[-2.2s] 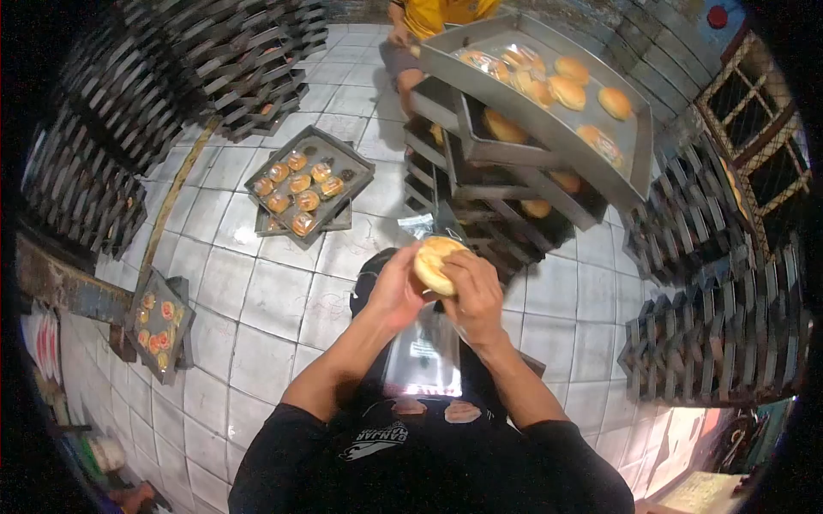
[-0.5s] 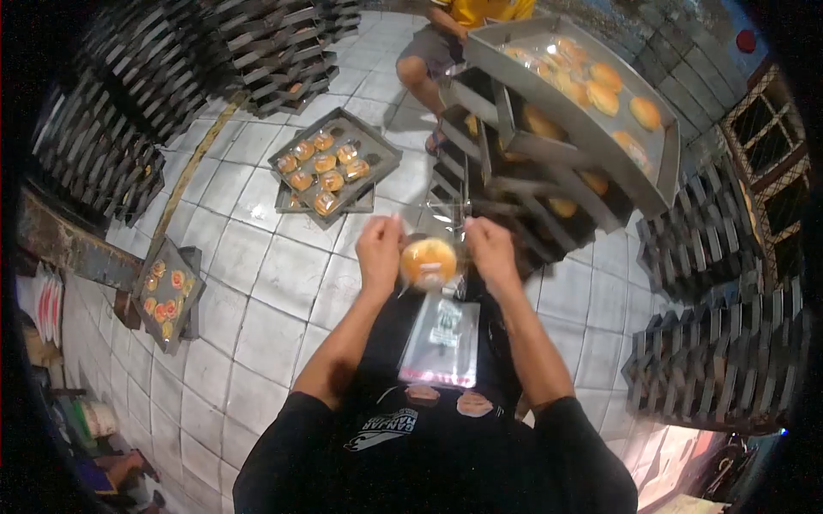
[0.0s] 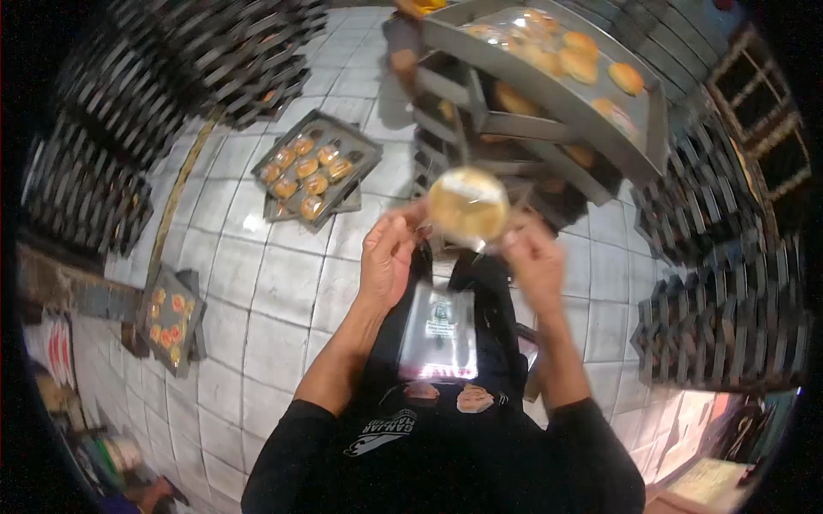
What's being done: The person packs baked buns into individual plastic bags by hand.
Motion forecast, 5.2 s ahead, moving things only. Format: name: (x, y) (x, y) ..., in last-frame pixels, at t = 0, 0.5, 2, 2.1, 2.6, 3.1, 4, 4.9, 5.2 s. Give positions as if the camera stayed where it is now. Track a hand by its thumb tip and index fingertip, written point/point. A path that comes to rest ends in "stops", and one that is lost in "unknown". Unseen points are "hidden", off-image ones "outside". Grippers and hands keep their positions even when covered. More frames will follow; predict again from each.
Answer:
golden bun: (468, 206) (623, 99) stops
golden bun: (579, 67) (579, 67) (451, 248) (453, 251) (407, 234) (393, 227) (413, 245) (573, 67) (573, 67)
clear plastic bag: (467, 213) (623, 99) stops
clear plastic bag: hidden hidden (418, 206) (422, 211) (407, 230) (398, 232) (414, 242) (573, 67) (573, 67)
left hand: (404, 220)/(417, 211) (422, 322)/(438, 307) (409, 202)/(421, 211) (416, 212)/(440, 219) (385, 232)/(411, 219) (353, 218)/(390, 207) (366, 244)/(371, 254) (425, 324)/(439, 308) (432, 294)/(434, 296)
right hand: (508, 235)/(500, 232) (483, 311)/(487, 288) (456, 274)/(456, 253) (464, 270)/(466, 252) (426, 271)/(413, 243) (414, 300)/(421, 291) (449, 242)/(452, 264) (465, 305)/(469, 285) (575, 178)/(574, 150)

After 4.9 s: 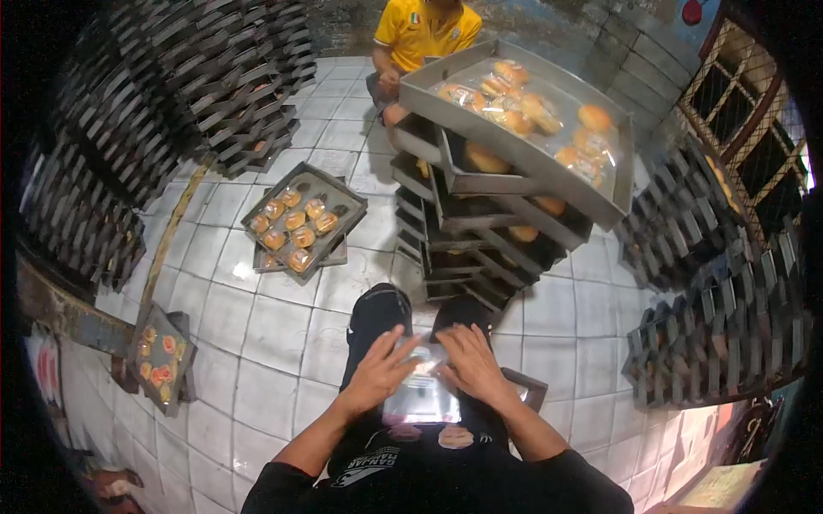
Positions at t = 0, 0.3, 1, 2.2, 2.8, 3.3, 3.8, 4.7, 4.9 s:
golden bun: (594, 118) (594, 118) (582, 112) (379, 281) (351, 299) (370, 330) (386, 337) (621, 113) (621, 113)
clear plastic bag: hidden (437, 329) (382, 252) (382, 285) (351, 308) (368, 330) (383, 323) (621, 113) (621, 113)
left hand: (405, 372)/(417, 358) (410, 345)/(413, 347) (382, 296)/(396, 302) (373, 279)/(388, 267) (320, 290)/(352, 274) (354, 306)/(386, 302) (362, 285)/(372, 292) (414, 351)/(416, 324) (406, 363)/(420, 355)
right hand: (441, 355)/(444, 336) (529, 235)/(528, 210) (580, 106)/(587, 103) (396, 308)/(391, 288) (399, 346)/(403, 339) (396, 348)/(397, 335) (409, 284)/(417, 300) (574, 248)/(597, 221) (458, 348)/(464, 331)

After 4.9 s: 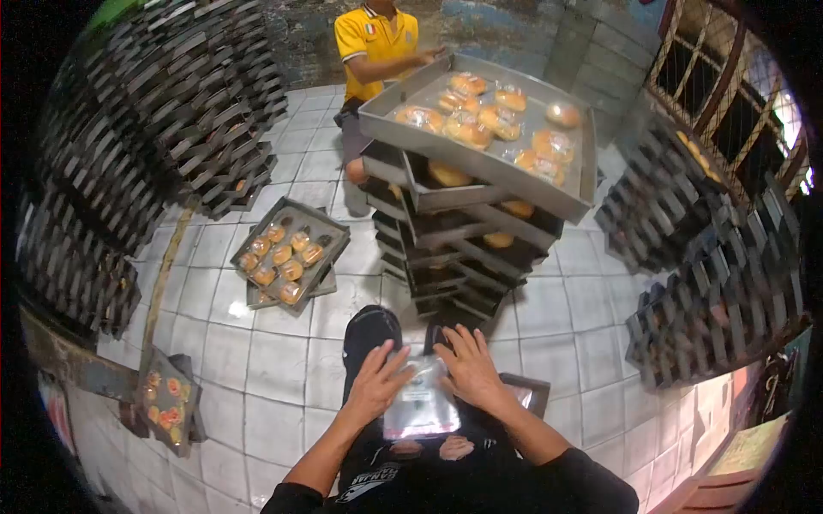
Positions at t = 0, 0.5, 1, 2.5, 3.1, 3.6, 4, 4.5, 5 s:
golden bun: hidden (445, 168) (445, 168) (379, 330) (371, 300) (375, 312) (379, 348) (393, 343) (398, 341)
clear plastic bag: hidden (421, 377) (413, 344) (376, 299) (376, 303) (378, 316) (382, 341) (396, 337) (398, 331)
left hand: (398, 379)/(410, 369) (386, 372)/(392, 370) (393, 360)/(400, 365) (357, 310)/(383, 305) (338, 300)/(365, 287) (334, 311)/(363, 297) (342, 325)/(367, 318) (363, 316)/(369, 317) (342, 310)/(355, 319)
right hand: (444, 358)/(447, 341) (433, 367)/(443, 330) (460, 332)/(460, 331) (390, 357)/(379, 335) (378, 344)/(373, 334) (370, 367)/(379, 363) (388, 351)/(388, 332) (387, 321)/(392, 323) (394, 305)/(402, 324)

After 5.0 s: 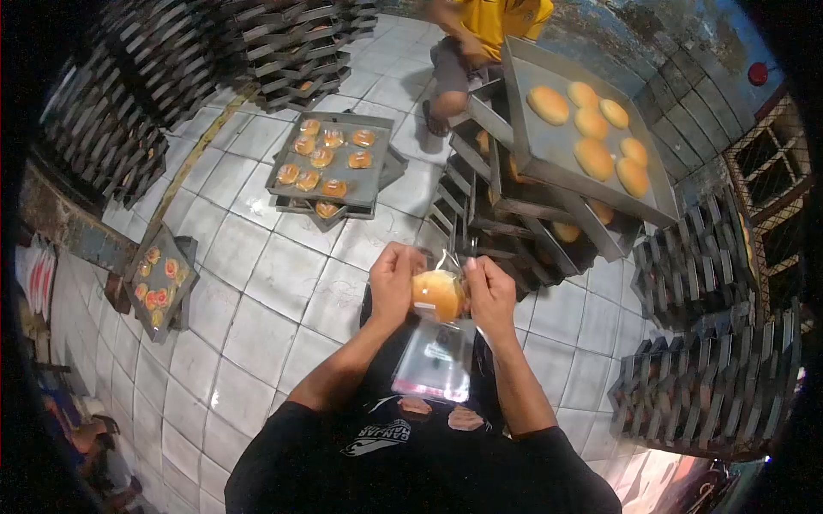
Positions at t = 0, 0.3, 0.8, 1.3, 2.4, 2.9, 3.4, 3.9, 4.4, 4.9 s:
golden bun: (437, 294) (422, 266) (574, 149) (556, 148) stops
golden bun: (593, 158) (593, 158) (593, 158) (593, 158) (476, 271) (440, 248) (428, 242) (384, 250) (426, 294) (423, 283)
clear plastic bag: (437, 283) (424, 267) (572, 152) (556, 146) stops
clear plastic bag: hidden hidden hidden (453, 338) (449, 230) (436, 245) (426, 246) (388, 261) (428, 282) (424, 284)
left hand: (408, 245)/(418, 258) (386, 268)/(387, 276) (464, 247)/(469, 234) (440, 335)/(447, 328) (443, 224)/(457, 231) (424, 260)/(431, 243) (392, 225)/(428, 222) (353, 240)/(385, 231) (407, 247)/(420, 253) (389, 282)/(397, 291)
right hand: (470, 260)/(466, 282) (464, 277)/(462, 297) (587, 225)/(594, 211) (479, 336)/(486, 332) (479, 293)/(486, 272) (445, 294)/(448, 257) (422, 393)/(408, 381) (432, 344)/(442, 333) (447, 263)/(449, 266) (441, 310)/(435, 321)

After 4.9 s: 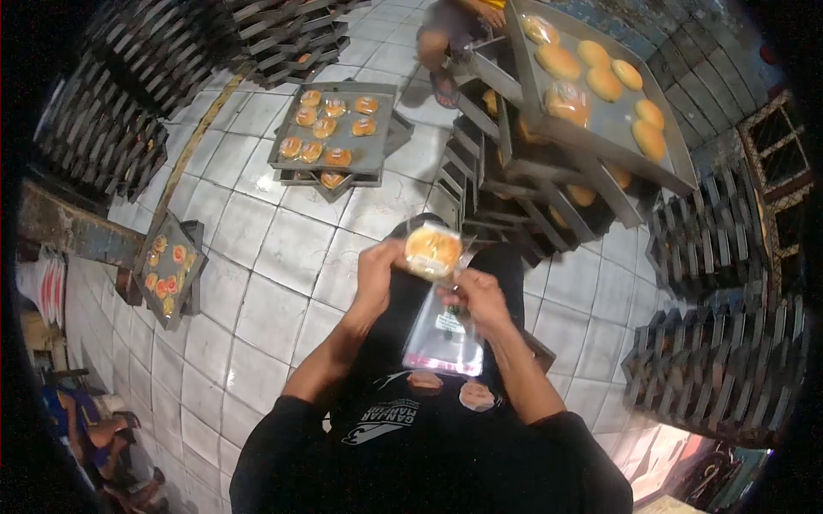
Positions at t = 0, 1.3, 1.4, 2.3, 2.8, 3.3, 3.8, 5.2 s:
golden bun: (432, 251) (608, 113) stops
golden bun: (558, 63) (561, 64) (560, 65) (419, 239) (426, 201) (413, 220) (421, 253) (563, 68)
clear plastic bag: (433, 252) (608, 113) stops
clear plastic bag: hidden (442, 236) (435, 225) (407, 199) (424, 200) (414, 225) (422, 247) (563, 68)
left hand: (396, 251)/(405, 260) (426, 252)/(433, 254) (419, 241)/(426, 236) (412, 221)/(440, 220) (406, 196)/(432, 188) (377, 207)/(415, 200) (391, 215)/(411, 212) (439, 307)/(448, 297)
right hand: (452, 279)/(445, 291) (547, 41)/(567, 35) (547, 55)/(566, 47) (429, 281)/(422, 245) (446, 244)/(440, 225) (425, 272)/(429, 273) (445, 269)/(450, 253) (472, 301)/(481, 273)

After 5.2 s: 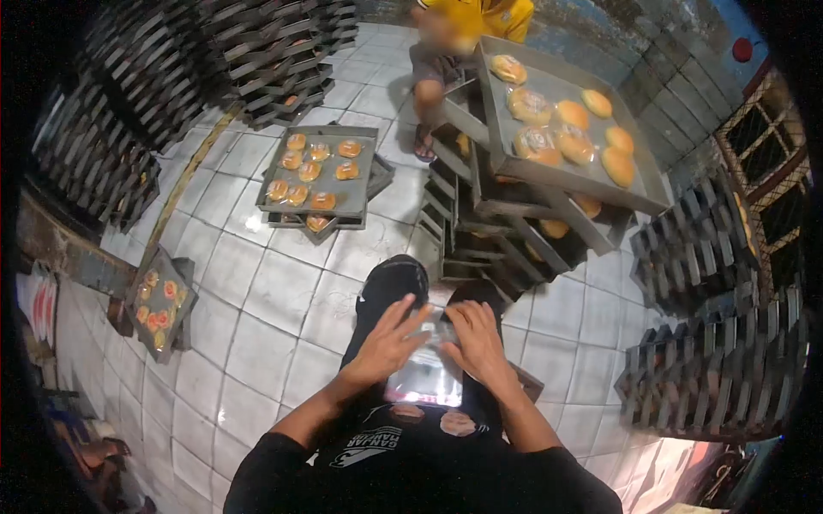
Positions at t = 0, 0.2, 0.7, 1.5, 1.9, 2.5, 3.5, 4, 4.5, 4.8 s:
golden bun: (617, 166) (617, 166) (615, 165) (426, 281) (413, 260) (378, 249) (403, 299) (411, 289) (451, 257) (629, 147)
clear plastic bag: hidden (456, 341) (407, 262) (416, 254) (411, 257) (382, 257) (404, 295) (411, 279) (451, 261) (629, 147)
left hand: (416, 343)/(425, 334) (440, 341)/(444, 338) (401, 289)/(411, 292) (407, 258)/(432, 259) (396, 250)/(412, 240) (350, 238)/(387, 226) (380, 268)/(405, 267) (384, 257)/(393, 272) (400, 259)/(408, 253) (427, 330)/(435, 308)
right hand: (448, 336)/(454, 309) (482, 331)/(485, 319) (613, 152)/(622, 150) (434, 300)/(435, 278) (419, 295)/(411, 261) (401, 370)/(410, 366) (423, 309)/(426, 291) (449, 245)/(445, 267) (486, 283)/(481, 285) (605, 281)/(623, 265)

